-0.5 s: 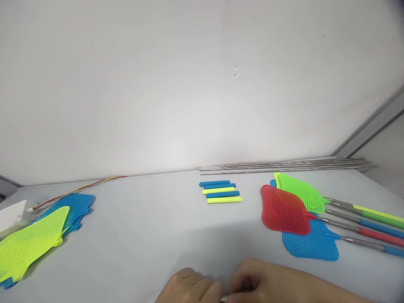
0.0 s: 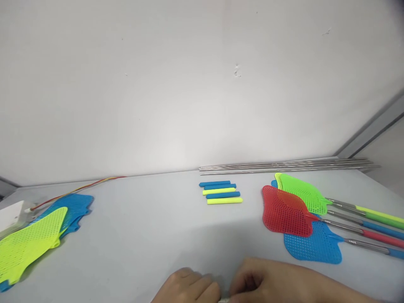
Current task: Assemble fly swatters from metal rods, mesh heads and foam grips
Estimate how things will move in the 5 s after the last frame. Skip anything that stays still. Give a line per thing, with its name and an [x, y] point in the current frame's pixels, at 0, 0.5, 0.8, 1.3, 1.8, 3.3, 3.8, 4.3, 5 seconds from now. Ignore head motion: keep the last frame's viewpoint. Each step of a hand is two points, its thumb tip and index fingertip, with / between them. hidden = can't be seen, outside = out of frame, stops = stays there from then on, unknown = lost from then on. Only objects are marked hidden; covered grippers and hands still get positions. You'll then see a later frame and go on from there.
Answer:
telescopic metal rod: [225, 300] [224, 298] [223, 299] [224, 299] [224, 299] hidden hidden outside [226, 276]
right hand: outside outside outside outside outside outside outside outside [233, 277]/outside

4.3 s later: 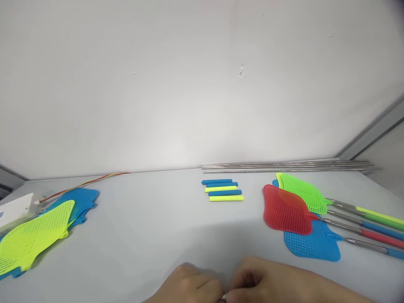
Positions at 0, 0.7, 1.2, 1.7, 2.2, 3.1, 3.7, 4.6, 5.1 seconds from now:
telescopic metal rod: [225, 297] [228, 269] [231, 259] [236, 256] [239, 272] [239, 280] [238, 279] [233, 281] [233, 277]
left hand: [227, 301]/outside [214, 265]/[210, 282] [202, 243]/[207, 269] [208, 250]/[200, 273] [219, 282]/[210, 293] [221, 282]/[209, 295] [221, 279]/[209, 294] [221, 278]/[209, 295] [218, 280]/[214, 289]
right hand: [231, 302]/outside [234, 270]/[242, 302] [239, 257]/[251, 293] [243, 254]/[257, 287] [247, 268]/[258, 299] [247, 278]/outside [247, 278]/outside [240, 282]/outside [240, 278]/outside

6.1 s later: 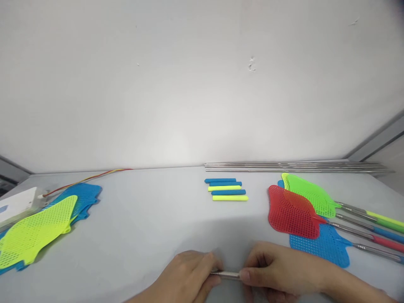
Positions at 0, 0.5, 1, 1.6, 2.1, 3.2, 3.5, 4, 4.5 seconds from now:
telescopic metal rod: [235, 275] [234, 273] [233, 275] [234, 277] [235, 274] [238, 251] [232, 248] [174, 272] [216, 259]
left hand: [218, 276]/[221, 277] [216, 273]/[216, 277] [219, 278]/[217, 278] [220, 282]/[221, 279] [220, 277]/[224, 279] [182, 211]/[172, 237] [173, 208]/[172, 232] [208, 262]/[189, 282] unknown
right hand: [242, 276]/outside [241, 275]/outside [242, 274]/outside [242, 276]/outside [243, 273]/outside [249, 252]/[249, 276] [246, 246]/[248, 277] [246, 288]/[257, 296] [260, 281]/[267, 289]

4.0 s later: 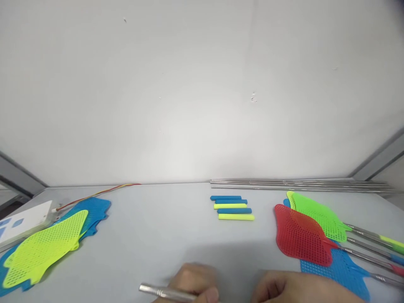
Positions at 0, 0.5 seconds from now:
telescopic metal rod: [183, 297] [225, 285]

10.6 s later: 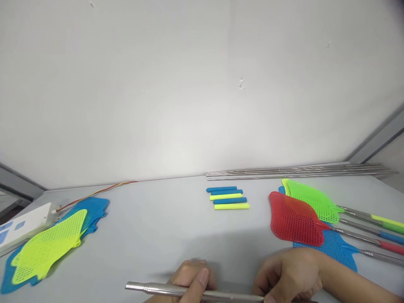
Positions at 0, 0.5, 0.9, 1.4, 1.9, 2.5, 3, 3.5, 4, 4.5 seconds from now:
telescopic metal rod: [222, 296] [181, 301] [194, 298] [211, 293] [227, 289] [212, 237] [217, 248] [221, 252] [228, 262] [223, 258]
left hand: [209, 271]/outside [219, 287]/outside [221, 293]/outside [230, 297]/outside [217, 264]/outside [195, 225]/[205, 256] [207, 239]/[214, 277] [203, 239]/[213, 287] [212, 256]/[208, 299] [206, 246]/[207, 296]
right hand: outside outside outside outside [260, 296]/outside [254, 230]/[236, 221] [254, 222]/[241, 234] [251, 231]/[250, 266] [254, 236]/[255, 272] [252, 236]/[250, 269]

